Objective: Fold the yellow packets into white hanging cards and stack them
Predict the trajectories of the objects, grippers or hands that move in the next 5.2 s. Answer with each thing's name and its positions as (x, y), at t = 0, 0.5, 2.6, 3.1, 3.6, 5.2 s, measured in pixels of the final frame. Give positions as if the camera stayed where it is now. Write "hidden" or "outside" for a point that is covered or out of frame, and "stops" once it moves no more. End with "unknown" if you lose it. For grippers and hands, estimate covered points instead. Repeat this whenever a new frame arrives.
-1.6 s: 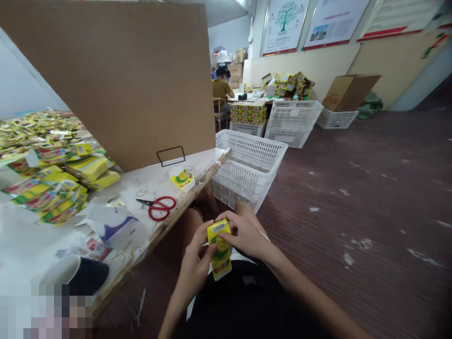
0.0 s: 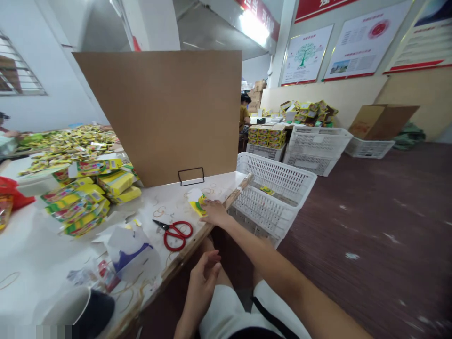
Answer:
yellow packet with white hanging card: (198, 203) (200, 204) hidden hidden (259, 246) hidden

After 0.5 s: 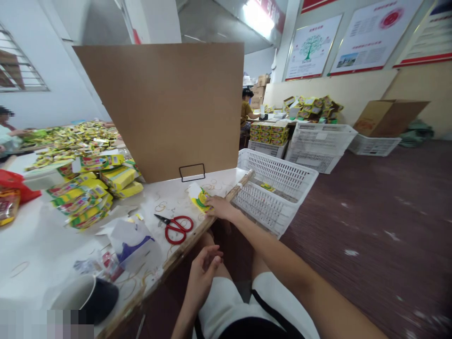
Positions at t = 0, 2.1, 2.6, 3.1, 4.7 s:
yellow packet with white hanging card: (201, 200) hidden hidden (258, 241) hidden

